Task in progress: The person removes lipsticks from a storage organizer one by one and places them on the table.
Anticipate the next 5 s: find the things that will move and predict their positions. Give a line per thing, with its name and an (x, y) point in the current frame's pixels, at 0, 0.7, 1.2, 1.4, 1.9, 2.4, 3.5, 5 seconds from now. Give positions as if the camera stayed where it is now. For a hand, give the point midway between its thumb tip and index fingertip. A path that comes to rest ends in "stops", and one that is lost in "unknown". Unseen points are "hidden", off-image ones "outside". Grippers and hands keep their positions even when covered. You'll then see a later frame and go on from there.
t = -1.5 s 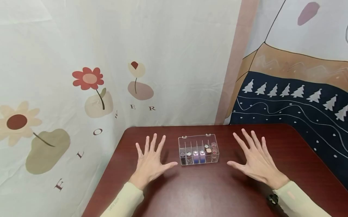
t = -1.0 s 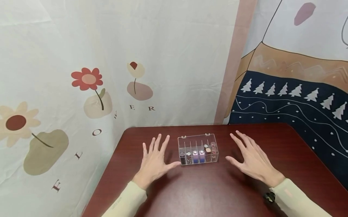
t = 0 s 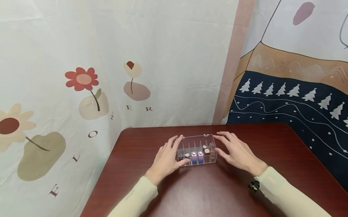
small lipstick with dark silver top: (204, 148) (204, 148) (204, 148) (205, 148) (207, 153) (207, 153) (207, 152) (220, 136)
right hand: (210, 144) (201, 146) (201, 147) (201, 148) (202, 154) (202, 155) (201, 153) (216, 133)

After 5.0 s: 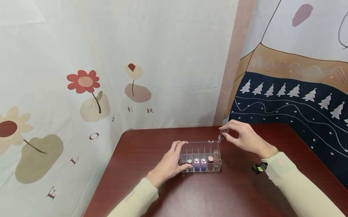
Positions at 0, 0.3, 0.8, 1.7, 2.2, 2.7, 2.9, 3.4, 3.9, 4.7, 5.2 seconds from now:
small lipstick with dark silver top: (221, 137) (226, 137) (230, 143) stops
right hand: (218, 134) (223, 135) (225, 140) (226, 142) (225, 139) (221, 140) (219, 142) (215, 148) (213, 151) (211, 153) (210, 154)

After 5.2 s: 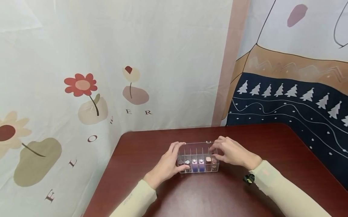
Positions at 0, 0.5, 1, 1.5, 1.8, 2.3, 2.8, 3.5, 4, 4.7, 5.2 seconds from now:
clear-capped nude lipstick: (214, 154) (214, 153) (213, 151) (214, 149) (215, 145) (220, 140) (225, 139) (234, 136) (238, 137) (237, 143) (237, 144)
right hand: (208, 155) (207, 153) (207, 149) (209, 145) (212, 142) (218, 138) (223, 137) (231, 134) (234, 135) (234, 139) (234, 141)

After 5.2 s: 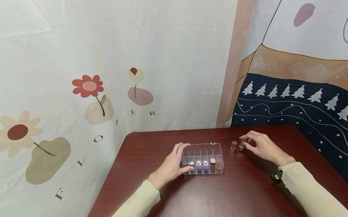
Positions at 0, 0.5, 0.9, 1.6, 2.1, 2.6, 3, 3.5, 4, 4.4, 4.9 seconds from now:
right hand: (238, 142) (238, 143) (238, 144) (238, 143) (234, 143) (227, 148) (221, 154) (215, 158) (214, 161) stops

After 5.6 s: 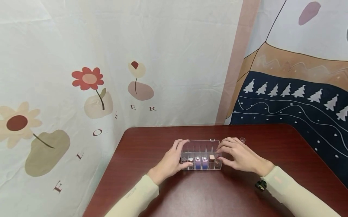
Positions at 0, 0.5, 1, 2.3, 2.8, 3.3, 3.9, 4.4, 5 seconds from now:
clear-capped reddish lipstick: (218, 159) (218, 158) (218, 155) (235, 139) (243, 137) (251, 133) (252, 137) (250, 141) (250, 143)
right hand: (214, 157) (215, 155) (216, 152) (233, 138) (241, 135) (249, 131) (251, 134) (247, 138) (246, 141)

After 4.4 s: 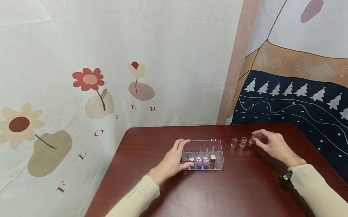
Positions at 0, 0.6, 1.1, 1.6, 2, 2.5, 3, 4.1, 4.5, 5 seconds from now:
right hand: (249, 138) (248, 140) (248, 140) (248, 139) (249, 138) (246, 138) (241, 138) (224, 146) (218, 150) (212, 155)

